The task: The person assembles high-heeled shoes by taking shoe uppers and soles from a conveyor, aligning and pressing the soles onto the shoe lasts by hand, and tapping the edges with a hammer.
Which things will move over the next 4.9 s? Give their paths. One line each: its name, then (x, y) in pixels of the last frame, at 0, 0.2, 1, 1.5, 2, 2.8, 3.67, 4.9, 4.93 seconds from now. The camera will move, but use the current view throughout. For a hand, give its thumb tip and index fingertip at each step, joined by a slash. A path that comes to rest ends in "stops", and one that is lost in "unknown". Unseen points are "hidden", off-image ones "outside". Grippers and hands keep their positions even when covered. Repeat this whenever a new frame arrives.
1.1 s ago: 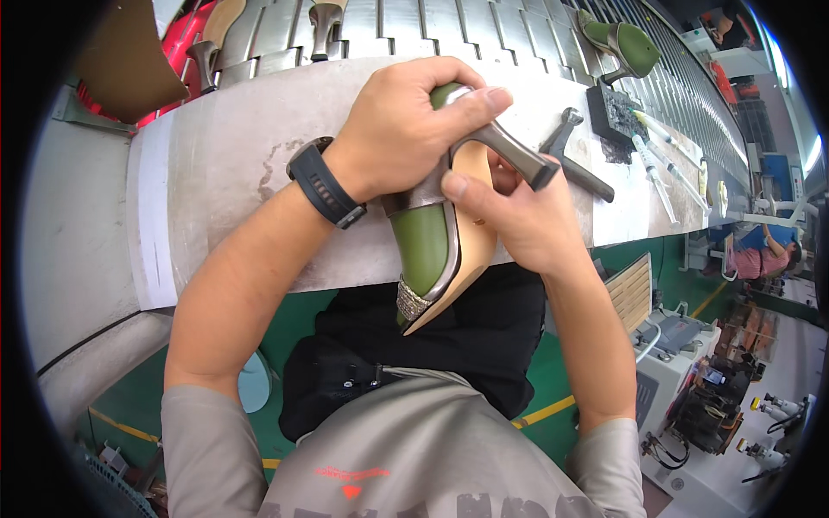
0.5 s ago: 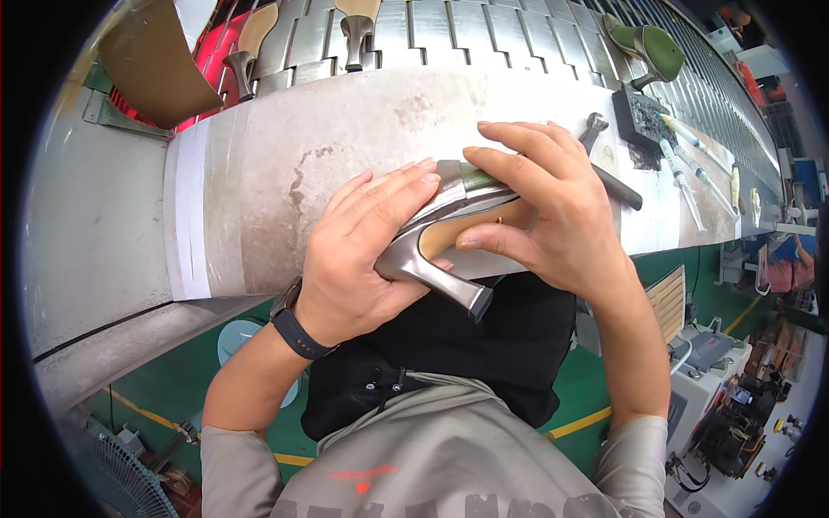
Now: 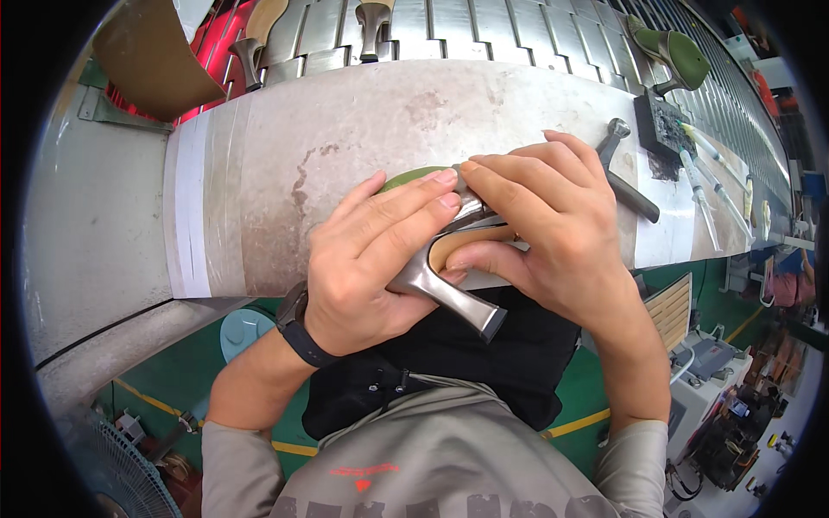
high-heeled shoe on green last: (464, 214) (461, 214) (485, 215) (483, 214) (497, 202) (500, 195) (512, 217) (497, 219) (494, 214)
dark cobbler's hammer: (617, 174) (617, 174) (617, 174) (617, 174) (617, 174) (608, 170) (675, 173) (599, 332) (596, 332)
left hand: (456, 261)/(458, 191) (457, 263)/(454, 202) (459, 270)/(480, 185) (456, 271)/(483, 196) (487, 301)/(496, 206) (502, 227)/(495, 159) (503, 245)/(559, 133) (496, 238)/(541, 134) (499, 231)/(532, 143)
right hand: (460, 257)/(472, 167) (458, 256)/(469, 172) (486, 249)/(493, 166) (491, 252)/(489, 177) (520, 235)/(518, 164) (585, 194)/(612, 148) (626, 177)/(608, 148) (532, 312)/(578, 271) (528, 310)/(573, 269)

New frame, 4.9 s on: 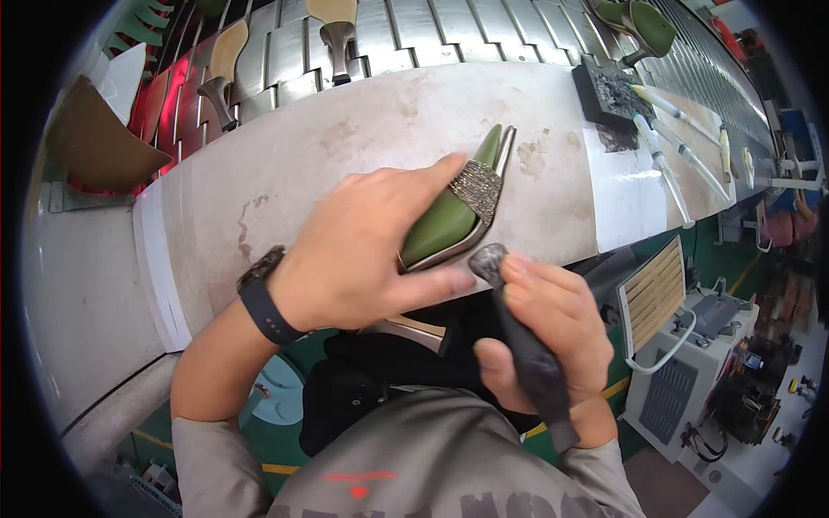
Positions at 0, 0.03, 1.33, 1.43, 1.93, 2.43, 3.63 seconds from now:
high-heeled shoe on green last: (427, 238) (424, 234) (455, 232) (458, 228) (430, 208) (444, 193) (337, 233)
dark cobbler's hammer: (531, 352) (529, 351) (601, 251) (615, 197) (595, 180) (690, 449) (518, 365)
left hand: (434, 256)/(458, 140) (434, 249)/(451, 151) (473, 251)/(466, 146) (464, 250)/(465, 147) (497, 227)/outside (548, 217)/(590, 121) (410, 312)/(369, 278)
right hand: (474, 329)/(510, 284) (471, 327)/(505, 282) (555, 238)/(560, 203) (555, 183)/(551, 158) (553, 152)/(542, 140) (591, 426)/(652, 366) (479, 355)/(476, 313)

